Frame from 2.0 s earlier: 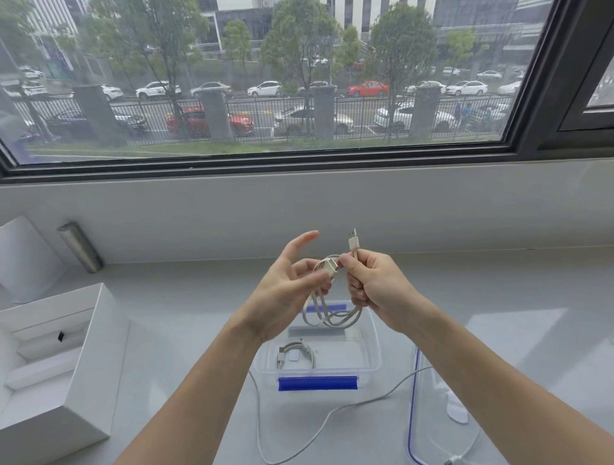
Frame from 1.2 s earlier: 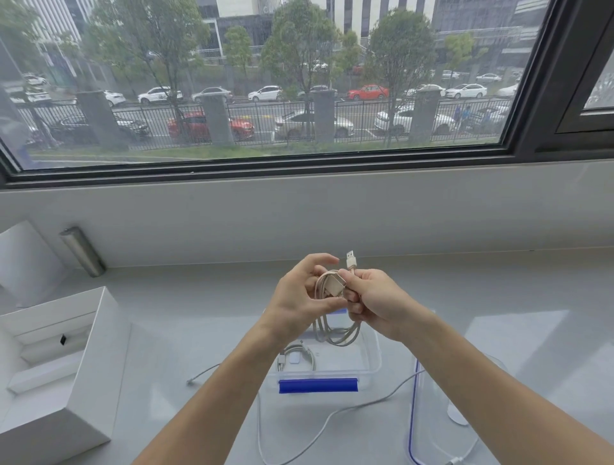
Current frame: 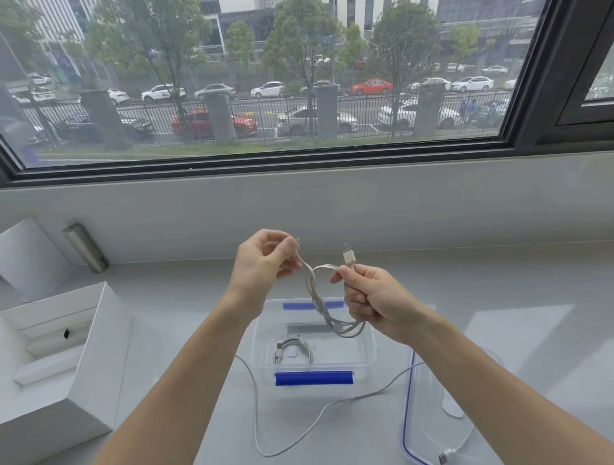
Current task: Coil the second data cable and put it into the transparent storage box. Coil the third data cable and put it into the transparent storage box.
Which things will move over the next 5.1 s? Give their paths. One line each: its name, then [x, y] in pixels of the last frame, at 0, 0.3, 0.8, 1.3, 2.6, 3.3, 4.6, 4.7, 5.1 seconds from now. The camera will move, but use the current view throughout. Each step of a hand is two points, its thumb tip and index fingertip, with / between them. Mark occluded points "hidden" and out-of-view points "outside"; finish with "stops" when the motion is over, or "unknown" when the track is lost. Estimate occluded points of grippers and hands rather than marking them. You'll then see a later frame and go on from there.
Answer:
beige data cable: [334, 299] [339, 311] [350, 323] [334, 333] [329, 345] [337, 348] stops
white data cable: [328, 406] [328, 406] [328, 406] [328, 406] [328, 406] [328, 406] [344, 406] [341, 401] [326, 304]
left hand: [295, 240]/[294, 240] [321, 281]/[329, 284] [339, 306]/[341, 297] [321, 318]/[322, 312] [316, 335]/[317, 345] [247, 388]/[248, 381] [186, 361]/[191, 360] [188, 352]/[193, 352] [223, 295]/[226, 293]
right hand: [340, 269]/[332, 284] [342, 278]/[335, 293] [356, 292]/[346, 301] [348, 315]/[343, 322] [339, 331]/[338, 336] [282, 403]/[291, 395] [274, 406]/[276, 421] [280, 390]/[278, 403] [316, 317]/[310, 322]

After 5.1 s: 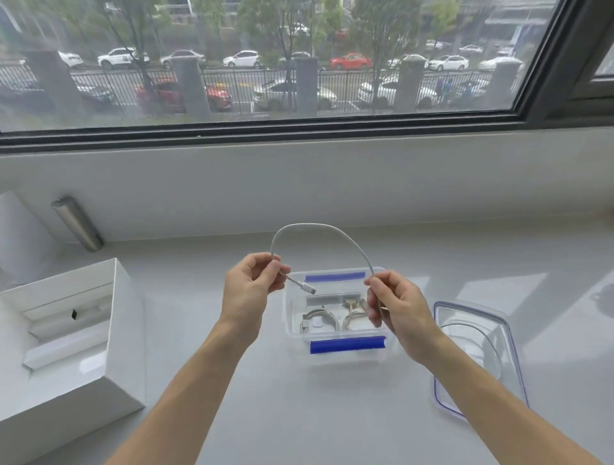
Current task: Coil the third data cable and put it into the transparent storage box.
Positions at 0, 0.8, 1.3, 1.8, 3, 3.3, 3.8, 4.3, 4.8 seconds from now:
white data cable: [370, 270] [449, 236] [475, 220] [482, 218] [492, 215] [467, 222] [475, 204] [477, 207] [486, 211]
left hand: [275, 262]/[280, 260] [411, 233]/[410, 225] [440, 225]/[457, 230] [436, 220]/[450, 227] [378, 253]/[391, 238] [401, 217]/[405, 200] [478, 215]/[481, 235] [470, 224]/[471, 233] [441, 277]/[432, 286]
right hand: [371, 282]/[365, 287] [449, 221]/[412, 219] [471, 200]/[449, 217] [480, 203]/[455, 209] [501, 176]/[506, 192] [470, 194]/[476, 210] [468, 205]/[455, 223] [473, 211]/[452, 216] [495, 187]/[507, 199]

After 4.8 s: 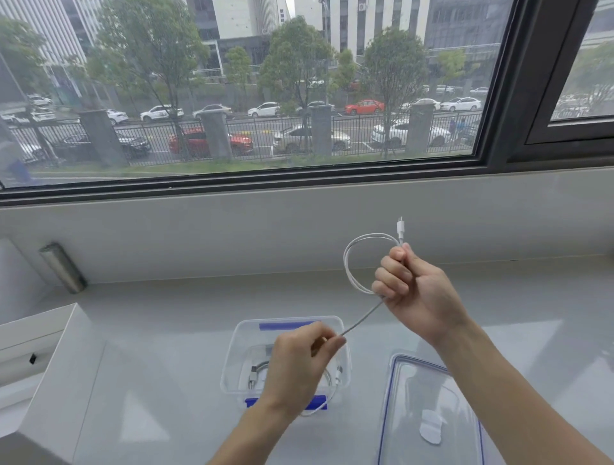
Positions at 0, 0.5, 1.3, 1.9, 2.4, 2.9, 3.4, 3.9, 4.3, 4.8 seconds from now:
white data cable: [369, 270] [354, 290] [344, 283] [352, 288] [358, 291] [347, 292] [347, 302] [331, 316] [338, 312] [329, 316]
left hand: [344, 337]/[337, 347] [278, 320]/[287, 325] [339, 272]/[338, 288] [372, 290]/[358, 311] [362, 317]/[365, 300] [315, 330]/[313, 337] [295, 338]/[298, 340] [293, 309]/[293, 305] [328, 318]/[338, 308] [327, 297]/[325, 279]
right hand: [397, 243]/[401, 257] [379, 255]/[385, 272] [349, 278]/[345, 300] [356, 278]/[326, 282] [379, 271]/[378, 284] [373, 266]/[374, 282] [375, 275]/[377, 292] [358, 284]/[361, 305] [368, 277]/[367, 300] [351, 284]/[347, 307]

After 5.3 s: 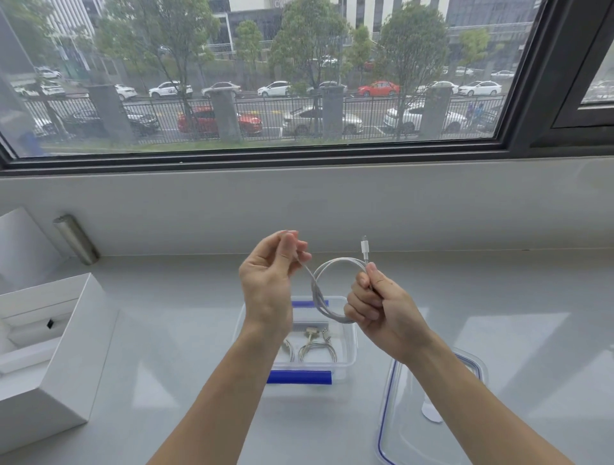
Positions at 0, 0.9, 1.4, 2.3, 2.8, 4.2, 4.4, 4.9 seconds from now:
white data cable: [339, 290] [341, 296] [334, 297] [332, 299] [337, 309] [308, 321] [303, 317] [310, 337]
left hand: [293, 236]/[300, 236] [315, 278]/[328, 288] [291, 273]/[305, 269] [309, 272]/[322, 274] [314, 280]/[322, 282] [284, 291]/[294, 291] [275, 290]/[288, 287] [289, 313]/[293, 311]
right hand: [365, 263]/[364, 285] [357, 280]/[344, 277] [354, 280]/[347, 281] [352, 289]/[343, 300] [344, 302]/[323, 302] [343, 302]/[327, 311] [345, 301]/[336, 314] [332, 319]/[325, 326]

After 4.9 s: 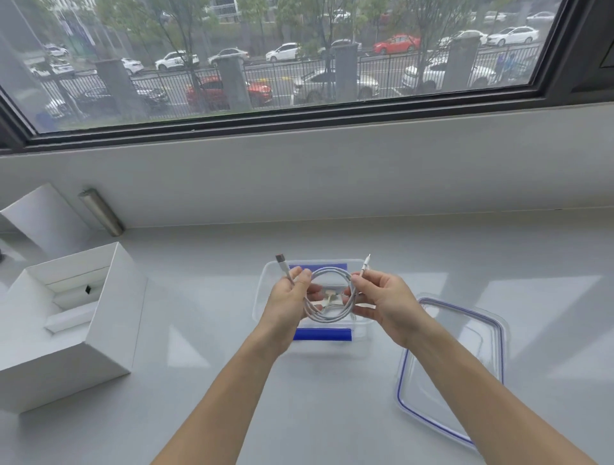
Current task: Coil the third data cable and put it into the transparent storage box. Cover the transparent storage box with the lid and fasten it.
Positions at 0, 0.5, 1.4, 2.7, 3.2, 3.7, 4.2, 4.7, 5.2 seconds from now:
white data cable: [330, 294] [313, 275] [319, 302] stops
clear lid with blue seal: [453, 364] [453, 364] [453, 364] [453, 364] [453, 363] [460, 346] [428, 241] [328, 222] [304, 246]
left hand: [309, 272]/[312, 271] [291, 260]/[292, 261] [301, 288]/[303, 296] [422, 313]/[416, 308] [411, 331]/[413, 329] [409, 321]/[423, 307] [392, 239]/[395, 229] [253, 194]/[281, 204] [256, 244]/[259, 235]
right hand: [352, 277]/[345, 284] [336, 268]/[328, 271] [332, 292]/[331, 303] [457, 321]/[468, 315] [496, 368]/[503, 360] [517, 355]/[527, 338] [462, 224]/[462, 210] [347, 221]/[330, 206] [303, 278]/[303, 255]

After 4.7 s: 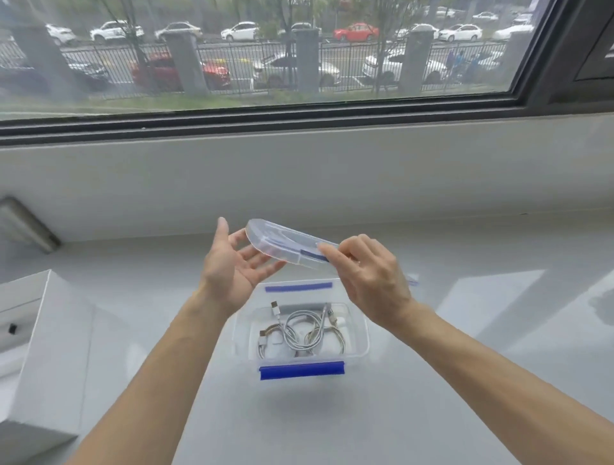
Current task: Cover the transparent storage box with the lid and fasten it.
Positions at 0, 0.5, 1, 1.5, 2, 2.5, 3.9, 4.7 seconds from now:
clear lid with blue seal: [321, 252] [291, 277] [303, 299] [301, 312] [301, 319] stops
left hand: [228, 220]/[263, 229] [234, 276]/[236, 265] [247, 287]/[252, 281] [242, 299]/[249, 300] [243, 304]/[244, 301] [262, 287]/[245, 269] [297, 285]/[298, 279] [297, 285]/[297, 278]
right hand: [344, 252]/[326, 238] [293, 319]/[292, 290] [349, 282]/[349, 283] [352, 292]/[349, 292] [351, 297]/[351, 301] [339, 303]/[359, 293] [329, 341]/[324, 359] [327, 341]/[326, 359]

